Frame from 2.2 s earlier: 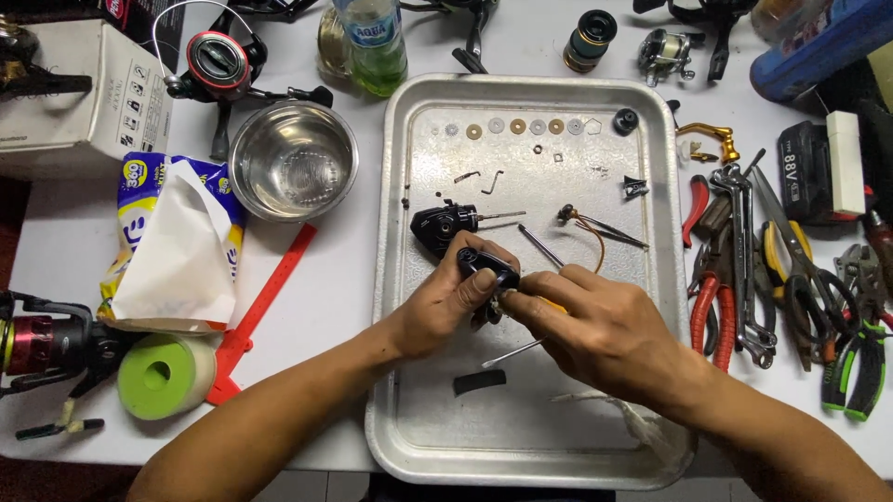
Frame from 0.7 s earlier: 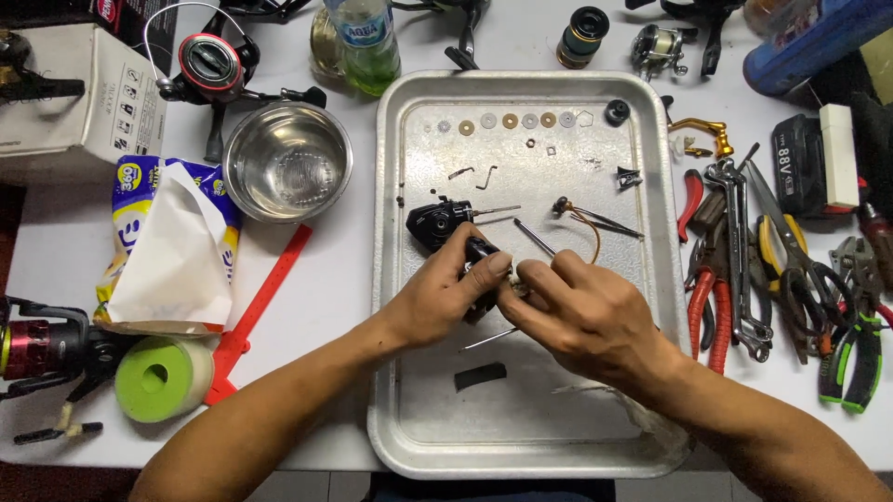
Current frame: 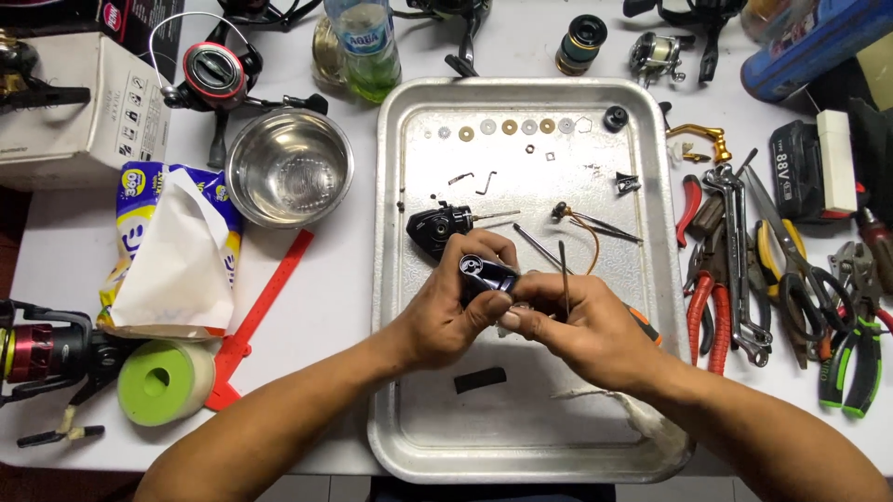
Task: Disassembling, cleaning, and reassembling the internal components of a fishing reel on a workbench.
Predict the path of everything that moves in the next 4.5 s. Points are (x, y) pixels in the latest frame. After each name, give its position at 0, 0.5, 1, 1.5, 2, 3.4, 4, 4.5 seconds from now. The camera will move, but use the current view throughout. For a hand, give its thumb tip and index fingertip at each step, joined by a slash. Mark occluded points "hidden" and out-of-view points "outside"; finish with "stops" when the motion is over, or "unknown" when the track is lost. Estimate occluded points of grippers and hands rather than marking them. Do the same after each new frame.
black reel rotor: (486, 280) (487, 283) (469, 265) (477, 294) (480, 328) (476, 286) (476, 280) (484, 289)
crumpled white tissue wad: (508, 322) (509, 312) (511, 302) (539, 274) (535, 281) hidden (509, 292) (529, 272)
thin metal rod tool: (565, 282) (568, 273) (572, 265) (618, 238) (605, 262) (508, 361) (490, 354) (526, 313)
left hand: (507, 294)/(497, 267) (507, 310)/(498, 271) (477, 291)/(474, 240) (466, 247)/(507, 255) (452, 239)/(524, 309) (500, 279)/(500, 274) (498, 260)/(494, 264) (497, 268)/(500, 238)
right hand: (507, 317)/(499, 319) (506, 312)/(499, 309) (521, 298)/(512, 300) (548, 271)/(538, 261) (537, 292)/(528, 263) (499, 326)/(484, 324) (527, 302)/(498, 299) (513, 287)/(515, 261)

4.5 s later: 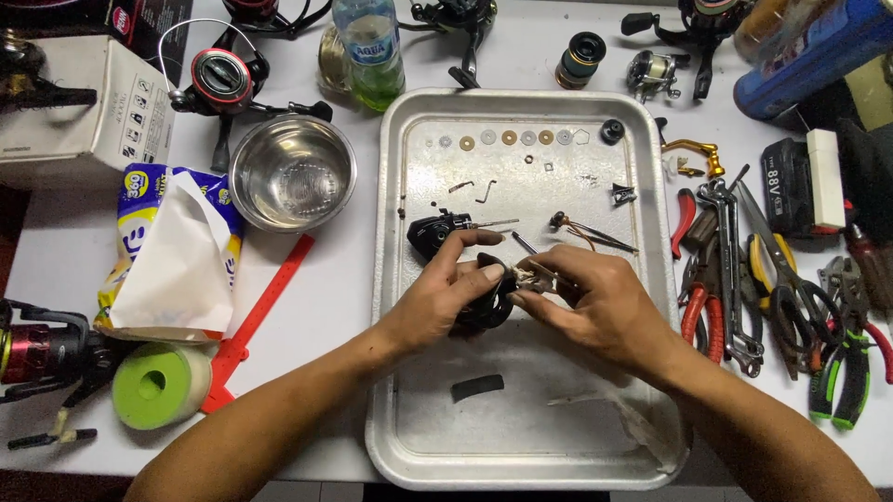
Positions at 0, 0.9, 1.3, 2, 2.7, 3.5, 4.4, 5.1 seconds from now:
crumpled white tissue wad: (530, 279) (548, 273) (509, 295) (512, 302) (523, 327) (517, 343) (514, 334) (572, 233)
thin metal rod tool: (528, 319) (597, 243) (526, 358) (505, 365) (564, 272) hidden (534, 341) (643, 205)
left hand: (500, 275)/(503, 245) (506, 318)/(519, 260) (502, 309)/(506, 313) (510, 306)/(496, 325) (523, 333)/(525, 271) (521, 339)/(514, 300) (523, 323)/(500, 319) (499, 352)/(528, 285)
right hand: (515, 294)/(516, 268) (553, 276)/(540, 259) (540, 296)/(521, 294) (526, 312)/(517, 316) (522, 319)/(502, 311) (520, 324)/(509, 327) (518, 316)/(519, 328) (582, 233)/(573, 224)

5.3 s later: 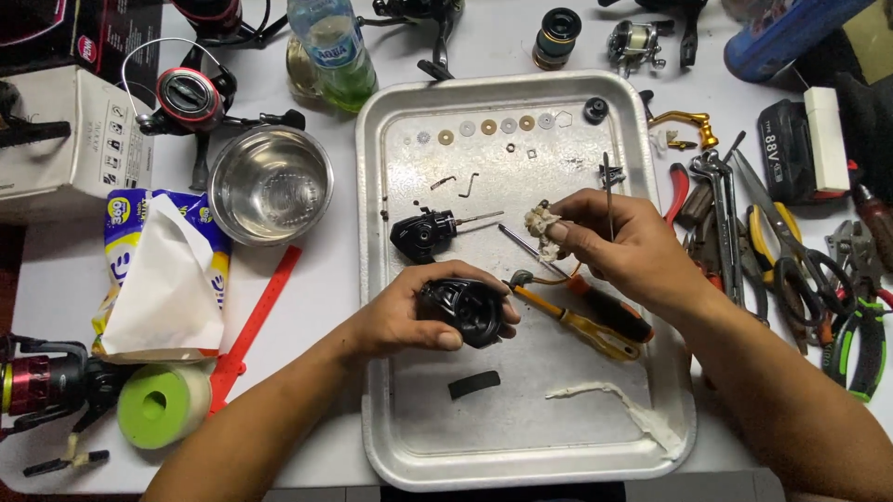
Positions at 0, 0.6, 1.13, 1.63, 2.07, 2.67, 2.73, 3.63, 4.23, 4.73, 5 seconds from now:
black reel rotor: (462, 310) (459, 295) (462, 290) (461, 296) (461, 289) (471, 275) (472, 275) (466, 286) (483, 293) (469, 289) (477, 294)
crumpled white tissue wad: (544, 229) (511, 286) (484, 301) (491, 288) (497, 278) (491, 315) (490, 325) (534, 267) (525, 287) (526, 273) (519, 284)
thin metal rod tool: (608, 198) (567, 310) (499, 375) (490, 367) (485, 339) (536, 278) (542, 270) (610, 227) (527, 311) (619, 256) (619, 280)
left hand: (462, 351)/(506, 292) (461, 281)/(484, 287) (481, 281)/(484, 287) (492, 291)/(478, 304) (490, 272)/(473, 300) (496, 289)/(492, 283) (499, 297)/(494, 281) (454, 254)/(490, 289) (500, 301)/(507, 296) (442, 272)/(506, 284) (449, 277)/(511, 295)
right hand: (551, 229)/(544, 218) (523, 281)/(503, 278) (505, 316)/(490, 313) (504, 310)/(501, 315) (512, 291)/(503, 297) (498, 307)/(488, 305) (492, 308)/(484, 305) (536, 262)/(530, 245) (508, 286)/(510, 270) (534, 279)/(528, 256) (532, 288)/(524, 270)

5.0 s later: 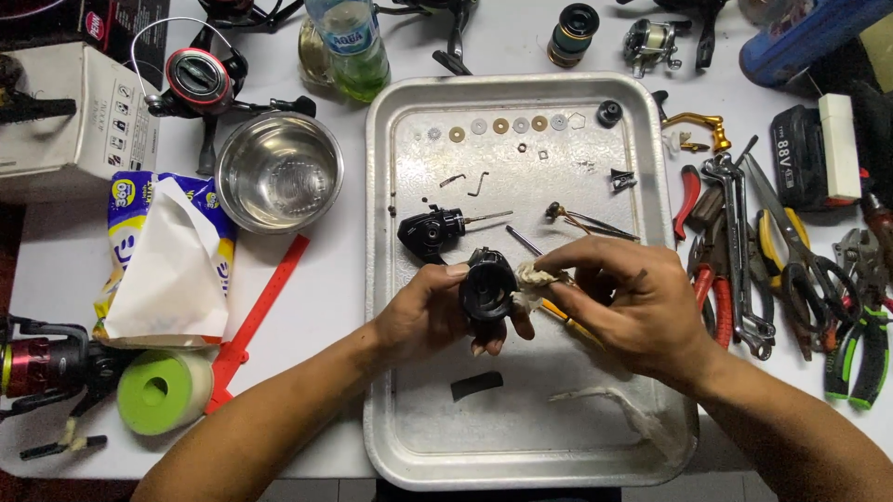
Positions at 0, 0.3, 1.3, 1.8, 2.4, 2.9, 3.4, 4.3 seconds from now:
black reel rotor: (487, 290) (496, 299) (492, 312) (495, 320) (494, 318) (494, 318) (497, 318) (512, 293)
crumpled white tissue wad: (533, 282) (496, 298) hidden hidden hidden hidden hidden hidden
thin metal rod tool: (635, 280) (524, 359) (513, 349) (509, 351) (535, 328) (525, 317) (505, 322) (551, 292)
left hand: (460, 272)/(521, 293) (476, 291)/(515, 291) (508, 295)/(524, 323) (518, 292)/(517, 328) (508, 291)/(522, 324) (509, 295)/(521, 323) (519, 300)/(524, 328) (515, 328)/(522, 306)
right hand: (546, 285)/(539, 268) (515, 302)/(501, 294) (514, 288)/(514, 285) (520, 293)/(517, 288) (514, 288)/(517, 281) (513, 293)/(520, 281) (507, 307)/(525, 285) (517, 295)/(510, 263)

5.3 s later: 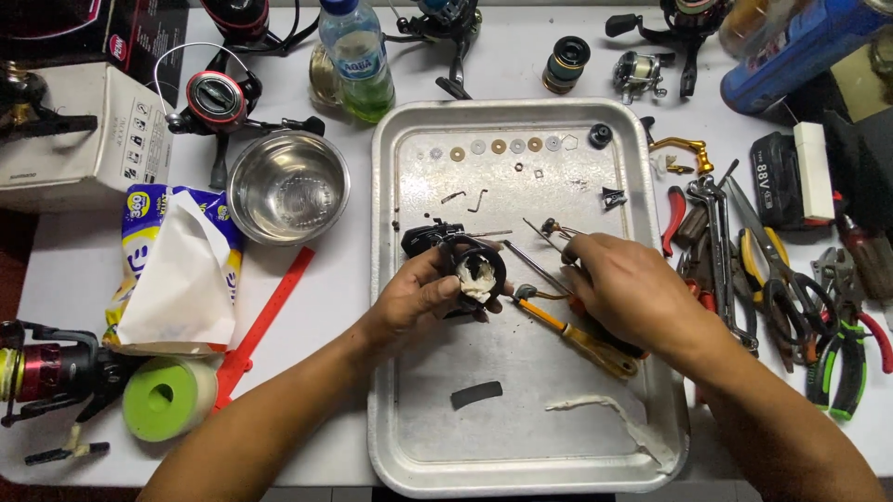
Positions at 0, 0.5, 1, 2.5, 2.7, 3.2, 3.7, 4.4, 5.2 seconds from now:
black reel rotor: (472, 276) (483, 284) (490, 287) (495, 292) (495, 300) (493, 301) (489, 293) (498, 298) (500, 304)
crumpled white tissue wad: (476, 282) (493, 287) hidden (561, 290) (542, 299) hidden hidden hidden hidden
thin metal rod tool: (550, 241) (535, 260) stops
left hand: (456, 281)/(489, 249) (488, 293)/(500, 277) (499, 320)/(501, 297) (473, 305)/(515, 277) (484, 323)/(511, 285) (500, 337)/(506, 289) (498, 325)/(506, 281) (507, 306)/(519, 289) (500, 318)/(520, 303)
right hand: (570, 280)/(577, 270) (516, 307)/(501, 289) (511, 305)/(502, 296) (578, 290)/(569, 275) (556, 313)/(549, 299) (518, 331)/(503, 319) (511, 312)/(506, 321) (487, 312)/(495, 312) (498, 327)/(507, 324)

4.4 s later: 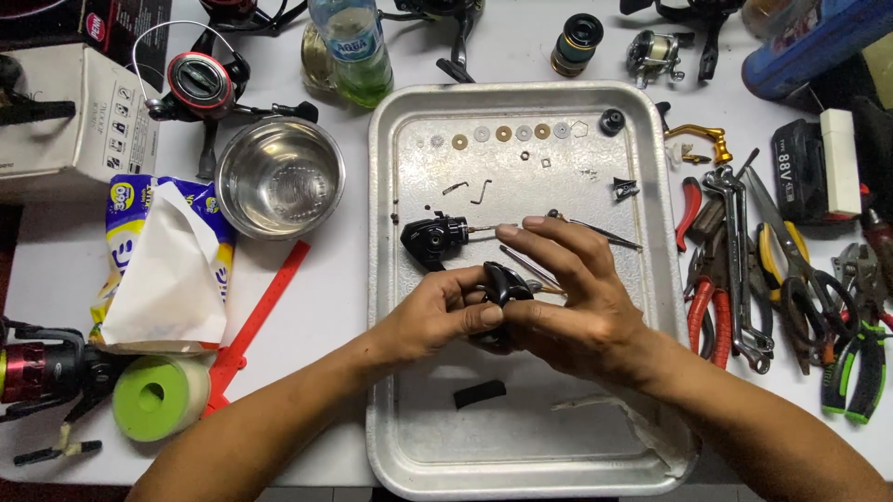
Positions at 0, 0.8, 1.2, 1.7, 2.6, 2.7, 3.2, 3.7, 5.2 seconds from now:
black reel rotor: (502, 300) (504, 306) (504, 290) (498, 297) (493, 287) (489, 279) (485, 287) (492, 305) (487, 280)
crumpled white tissue wad: hidden hidden hidden (533, 311) (521, 324) (520, 325) (514, 331) (589, 264) hidden
left hand: (512, 308)/(525, 290) (505, 322)/(525, 304) (504, 314)/(521, 281) (491, 330)/(513, 278) (501, 322)/(505, 279) (501, 311)/(503, 264) (508, 320)/(507, 259) (466, 316)/(503, 246) (490, 307)/(482, 246)
right hand: (491, 315)/(499, 315) (502, 331)/(511, 328) (502, 315)/(515, 309) (538, 329)/(535, 307) (519, 322)/(514, 322) (527, 297)/(513, 306) (513, 317)/(500, 321) (596, 260)/(589, 250) (529, 286)/(518, 292)

